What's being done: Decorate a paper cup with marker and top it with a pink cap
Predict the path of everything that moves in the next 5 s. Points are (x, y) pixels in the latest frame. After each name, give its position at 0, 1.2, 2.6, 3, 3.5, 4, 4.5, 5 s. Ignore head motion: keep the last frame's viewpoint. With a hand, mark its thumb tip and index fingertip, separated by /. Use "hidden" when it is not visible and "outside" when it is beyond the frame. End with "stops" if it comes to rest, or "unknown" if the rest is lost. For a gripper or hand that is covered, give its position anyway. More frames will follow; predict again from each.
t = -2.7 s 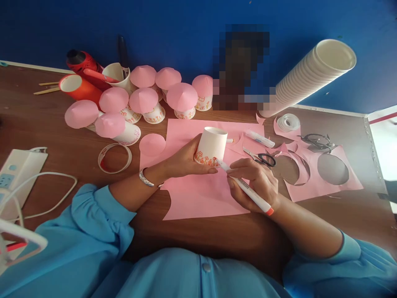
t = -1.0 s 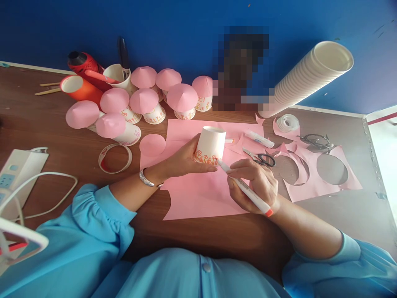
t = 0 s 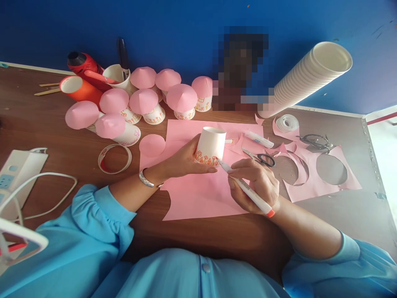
white marker with red end: (246, 189) (247, 191) (251, 148) (249, 149) (247, 151) (249, 169) (250, 189) (246, 190)
right hand: (231, 176)/(229, 177) (231, 179)/(228, 180) (223, 164)/(239, 140) (218, 167)/(235, 144) (215, 168)/(232, 144) unknown

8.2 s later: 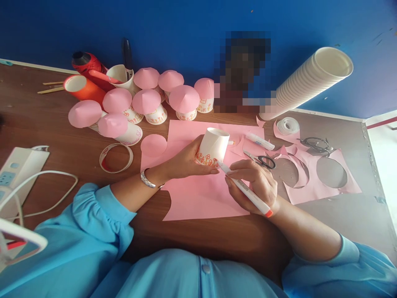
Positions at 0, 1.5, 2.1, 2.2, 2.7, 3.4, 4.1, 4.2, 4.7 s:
white marker with red end: (244, 190) (245, 190) (245, 189) (245, 189) (244, 189) (250, 152) (261, 184) (253, 192) (247, 191)
right hand: (230, 175)/(229, 178) (230, 175)/(229, 177) (230, 174)/(228, 175) (230, 174)/(227, 175) (230, 176)/(227, 177) (216, 173)/(238, 139) (247, 184)/(240, 158) (236, 185)/(229, 172) (232, 179)/(231, 178)

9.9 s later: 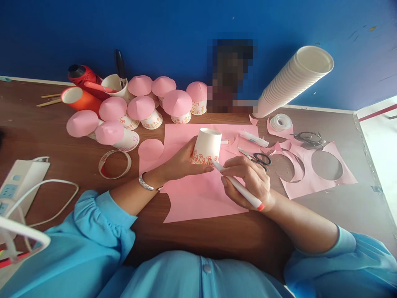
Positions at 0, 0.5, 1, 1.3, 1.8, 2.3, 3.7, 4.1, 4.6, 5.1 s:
white paper cup with red flower drawings: (207, 147) (207, 147) (207, 147) (207, 147) (207, 147) (205, 145) (207, 153) (215, 157) (212, 156) (206, 148)
white marker with red end: (238, 185) (238, 185) (238, 186) (237, 186) (262, 177) (242, 150) (237, 158) (246, 161) (238, 163) (244, 160)
left hand: (218, 169)/(216, 144) (218, 169)/(217, 143) (218, 170)/(219, 143) (217, 169)/(218, 143) (217, 170)/(218, 140) (211, 168)/(214, 143) (207, 174)/(217, 147) (202, 186)/(223, 153) (216, 178)/(220, 152) (213, 172)/(212, 143)
right hand: (225, 174)/(222, 176) (226, 173)/(223, 175) (226, 174)/(222, 175) (226, 176)/(221, 175) (244, 186)/(234, 172) (226, 159)/(231, 139) (205, 176)/(228, 139) (210, 176)/(234, 142) (208, 176)/(229, 148) (215, 172)/(237, 143)

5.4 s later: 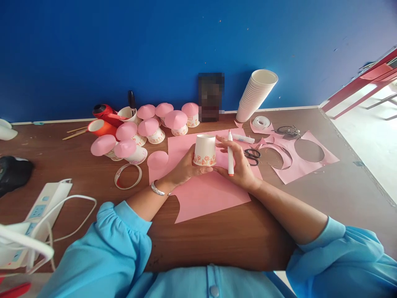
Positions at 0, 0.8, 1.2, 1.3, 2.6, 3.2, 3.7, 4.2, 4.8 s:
white paper cup with red flower drawings: (205, 150) (202, 150) (204, 151) (204, 150) (205, 151) (212, 155) stops
white marker with red end: (230, 153) (251, 181) (241, 182) (240, 182) (240, 184) (237, 158) stops
left hand: (215, 170)/(213, 145) (215, 169)/(216, 143) (214, 171)/(216, 149) (215, 171)/(217, 149) (216, 172)/(218, 153) (212, 172)/(219, 151) (220, 181)/(218, 150) (216, 176)/(220, 149) (218, 175)/(220, 146)
right hand: (211, 170)/(220, 143) (239, 178)/(231, 155) (227, 178)/(224, 174) (227, 179)/(224, 173) (227, 181)/(223, 175) (216, 178)/(227, 147) (215, 176)/(225, 152) (218, 171)/(227, 148) (219, 172)/(226, 149)

